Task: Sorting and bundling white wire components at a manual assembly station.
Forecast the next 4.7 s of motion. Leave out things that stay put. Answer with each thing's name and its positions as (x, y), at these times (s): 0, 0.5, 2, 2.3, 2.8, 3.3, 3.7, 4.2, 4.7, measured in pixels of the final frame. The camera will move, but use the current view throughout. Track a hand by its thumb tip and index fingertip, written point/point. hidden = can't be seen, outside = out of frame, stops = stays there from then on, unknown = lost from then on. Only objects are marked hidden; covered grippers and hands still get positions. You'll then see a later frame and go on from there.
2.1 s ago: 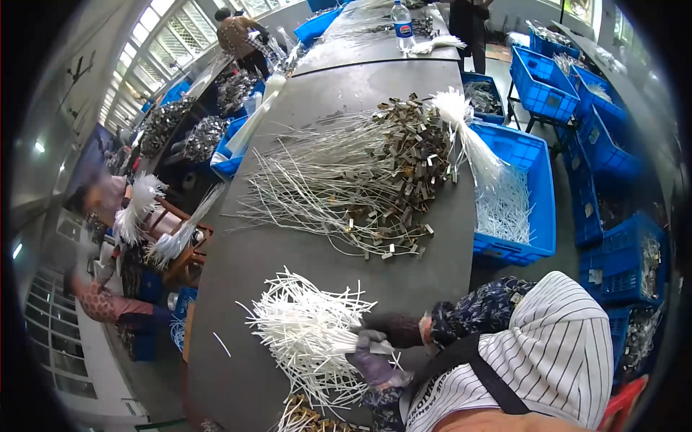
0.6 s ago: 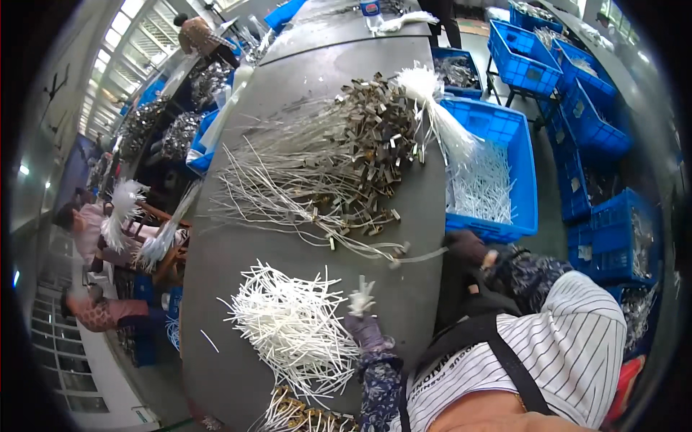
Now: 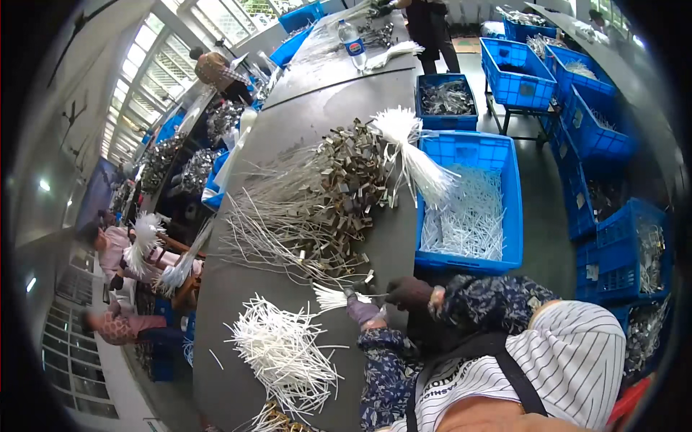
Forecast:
bunch of short white sleeves: (337, 297) (300, 291) (339, 304) (327, 309) (313, 302) (265, 325) (271, 324) (326, 312) (329, 307)
thin wire with metal terminal: (377, 295) (379, 296) (441, 257) (424, 305) (412, 307) (404, 314) (405, 316) (364, 311) (315, 311)
left hand: (345, 289)/(357, 283) (324, 292)/(321, 296) (349, 294)/(354, 292) (333, 300)/(339, 295) (321, 294)/(328, 295) (263, 313)/(270, 309) (277, 313)/(283, 309) (363, 307)/(361, 303) (338, 315)/(337, 323)
right hand: (386, 300)/(390, 300) (416, 301)/(415, 301) (521, 297)/(524, 301) (526, 310)/(527, 308) (490, 308)/(490, 311) (511, 307)/(514, 310) (512, 309)/(515, 314) (463, 320)/(466, 322) (370, 313)/(368, 294)

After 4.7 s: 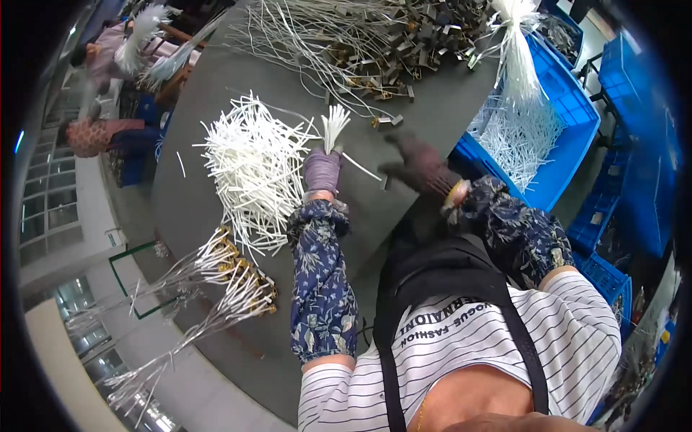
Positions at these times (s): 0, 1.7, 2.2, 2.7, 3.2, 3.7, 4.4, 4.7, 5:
bunch of short white sleeves: (333, 132) (353, 121) (334, 131) (347, 117) (361, 114) (352, 104) (420, 147) (361, 131) (367, 147)
thin wire with metal terminal: (314, 131) (331, 106) hidden hidden hidden hidden hidden hidden hidden
thin wire with metal terminal: hidden (434, 170) (317, 117) (322, 113) stops
thin wire with metal terminal: hidden hidden hidden (411, 152) (472, 189) (483, 197) (471, 194) (458, 201) (446, 203)
left hand: (340, 146)/(333, 154) (382, 133)/(393, 130) (350, 145)/(346, 157) (367, 106)/(381, 110) (379, 108)/(383, 111) (367, 99)/(374, 101) (441, 153)/(442, 155) (389, 133)/(395, 137) (395, 150)/(398, 154)
right hand: (383, 164)/(389, 139) (512, 241)/(509, 245) (397, 163)/(395, 140) (421, 165)/(421, 167) (520, 264)/(519, 267) (532, 288)/(533, 287) (517, 276)/(515, 273) (516, 270)/(516, 268) (515, 263)/(515, 264)

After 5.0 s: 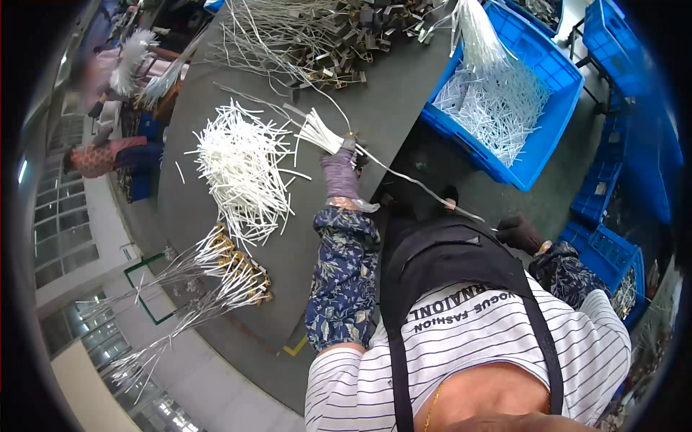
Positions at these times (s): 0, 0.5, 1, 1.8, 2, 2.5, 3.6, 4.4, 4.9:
bunch of short white sleeves: (324, 136) (301, 147) (281, 154) (278, 138) (331, 133) (348, 132) (287, 139) (243, 107) (304, 115)
thin wire with metal terminal: (405, 178) (390, 185) (377, 181) (372, 146) (379, 146) (315, 105) (286, 115) hidden hidden
thin wire with metal terminal: hidden hidden hidden hidden hidden hidden (298, 73) (399, 154) (381, 151)
left hand: (350, 135)/(357, 138) (328, 149)/(342, 155) (302, 144)/(318, 145) (316, 126)/(322, 133) (352, 133)/(347, 133) (357, 129)/(355, 135) (305, 131)/(314, 132) (259, 92)/(272, 90) (339, 121)/(347, 122)
right hand: (501, 237)/(502, 238) (493, 232)/(498, 230) (483, 228)/(485, 230) (435, 182)/(436, 177) (420, 184)/(419, 180) (393, 162)/(393, 158) (363, 121)/(365, 117) (505, 230)/(504, 236) (492, 223)/(490, 229)

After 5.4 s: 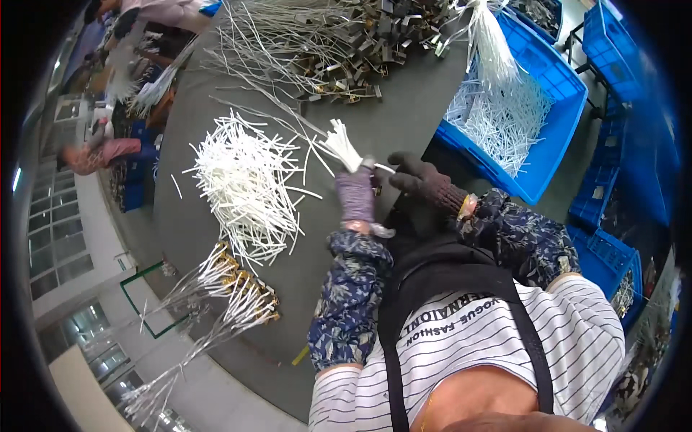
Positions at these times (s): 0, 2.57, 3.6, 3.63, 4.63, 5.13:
bunch of short white sleeves: (343, 149) (411, 155) (349, 132) (340, 132) (322, 132) (304, 144)
thin wire with metal terminal: hidden hidden (372, 123) (379, 137) (438, 133) (432, 169)
left hand: (358, 165)/(354, 169) (408, 158)/(413, 153) (352, 129)/(368, 128) (355, 125)/(373, 124) (331, 128)/(343, 131) (323, 136)/(331, 138)
right hand: (396, 183)/(397, 169) (495, 238)/(495, 230) (433, 173)/(432, 168) (450, 193)/(449, 189) (512, 245)/(515, 251) (509, 244)/(512, 240)

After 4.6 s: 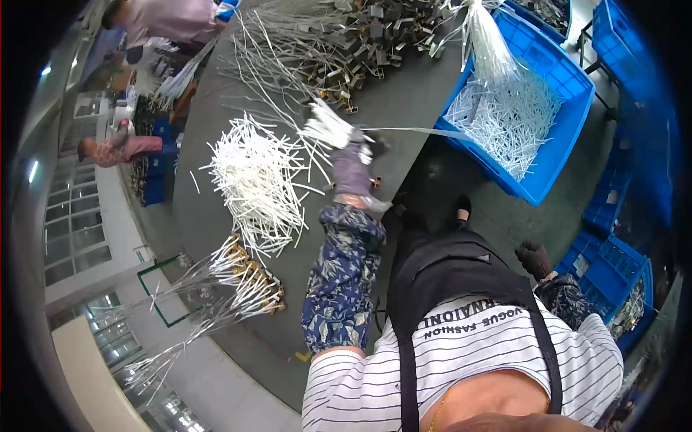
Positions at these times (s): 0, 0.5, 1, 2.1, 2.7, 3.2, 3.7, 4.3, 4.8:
bunch of short white sleeves: (332, 129) (315, 139) (344, 140) (271, 137) (267, 146) (397, 149) (336, 139) (350, 124) (318, 103)
thin wire with metal terminal: (443, 133) (437, 167) (431, 192) hidden hidden hidden hidden hidden hidden
thin wire with metal terminal: hidden hidden hidden (425, 182) (415, 181) (397, 127) (309, 112) hidden hidden
thin wire with metal terminal: hidden hidden hidden hidden hidden hidden hidden (362, 78) (443, 165)
left hand: (340, 125)/(352, 128) (333, 132)/(341, 134) (358, 130)/(370, 133) (283, 125)/(296, 123) (284, 131)/(293, 131) (427, 159)/(431, 152) (354, 149)/(357, 155) (367, 121)/(384, 121) (335, 93)/(348, 92)
right hand: (518, 250)/(521, 256) (514, 248)/(518, 245) (508, 249)/(506, 244) (527, 251)/(528, 247) (526, 251)/(528, 251) (507, 238)/(505, 237) (398, 178)/(399, 157) (409, 133)/(406, 126) (527, 248)/(529, 253)

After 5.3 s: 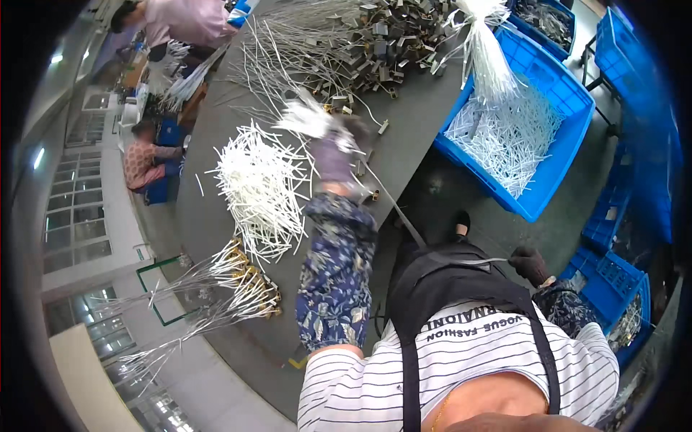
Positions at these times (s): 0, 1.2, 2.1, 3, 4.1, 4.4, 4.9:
bunch of short white sleeves: (311, 121) (396, 176) (319, 149) (316, 98) (317, 145) (292, 154) (324, 163)
thin wire with metal terminal: (405, 221) (410, 177) hidden hidden hidden hidden hidden
thin wire with metal terminal: hidden hidden (375, 108) (441, 191) (391, 167) (392, 189) (322, 158)
left hand: (342, 119)/(351, 122) (408, 181)/(422, 185) (331, 148)/(340, 147) (372, 90)/(385, 98) (343, 143)/(357, 139) (312, 150)/(324, 157) (347, 164)/(350, 162)
right hand: (512, 259)/(514, 262) (506, 254)/(510, 257) (384, 139)/(387, 138) (506, 287)/(507, 282) (494, 254)/(493, 253) (494, 262)/(495, 262) (432, 214)/(430, 200)

